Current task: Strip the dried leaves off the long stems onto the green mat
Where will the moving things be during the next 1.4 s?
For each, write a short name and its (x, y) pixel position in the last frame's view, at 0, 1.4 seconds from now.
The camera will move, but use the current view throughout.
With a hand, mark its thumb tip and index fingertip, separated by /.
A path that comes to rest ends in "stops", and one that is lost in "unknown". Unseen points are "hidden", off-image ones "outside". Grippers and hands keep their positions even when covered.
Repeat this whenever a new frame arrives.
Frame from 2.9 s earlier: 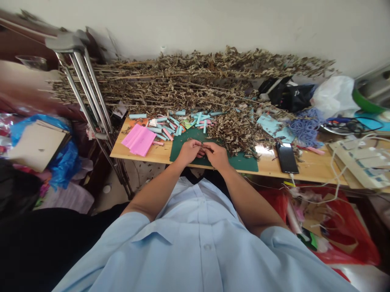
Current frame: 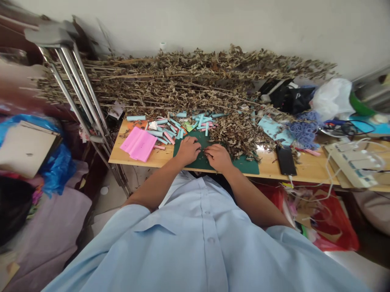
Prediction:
small clump of dried leaves: (202, 151) (211, 154)
right hand: (207, 154)/(202, 154) (215, 153)/(210, 152)

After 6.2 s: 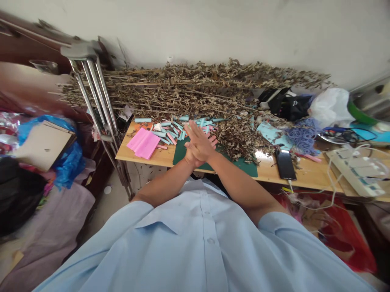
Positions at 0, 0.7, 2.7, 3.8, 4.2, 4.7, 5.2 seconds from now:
small clump of dried leaves: hidden (204, 154) (204, 154) (204, 154) (204, 154) (190, 149) (192, 149)
left hand: (193, 135)/(208, 130) (182, 129)/(197, 132) (192, 133)/(204, 128) (188, 131)/(205, 133) (179, 139)/(184, 140) (181, 145)/(185, 144) (186, 148)/(186, 145)
right hand: (185, 147)/(184, 127) (231, 135)/(215, 133) (185, 144)/(187, 122) (203, 148)/(201, 148) (202, 144)/(199, 144) (197, 147)/(193, 145) (216, 154)/(214, 153)

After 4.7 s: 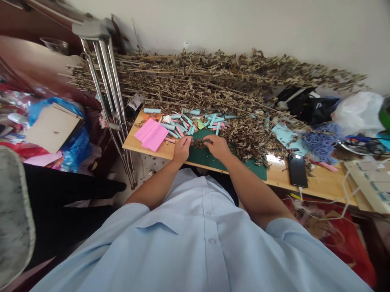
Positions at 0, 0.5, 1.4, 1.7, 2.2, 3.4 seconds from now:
left hand: (190, 138)/(194, 138) (194, 143)/(195, 139) (196, 143)/(200, 141) (195, 144)/(199, 140) (191, 141)/(194, 138) (194, 128)/(205, 132)
right hand: (206, 142)/(203, 140) (225, 152)/(223, 150) (212, 148)/(209, 146) (205, 148)/(203, 140) (197, 145)/(197, 143) (200, 140)/(196, 138)

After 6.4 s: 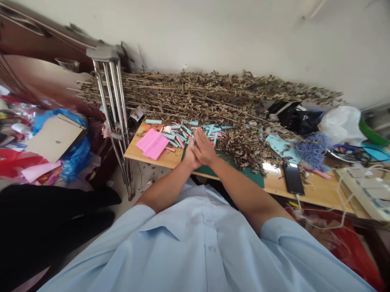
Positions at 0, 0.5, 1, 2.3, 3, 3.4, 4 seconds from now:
right hand: (188, 149)/(191, 132) (184, 155)/(186, 135) (189, 144)/(191, 128) (206, 156)/(203, 150) stops

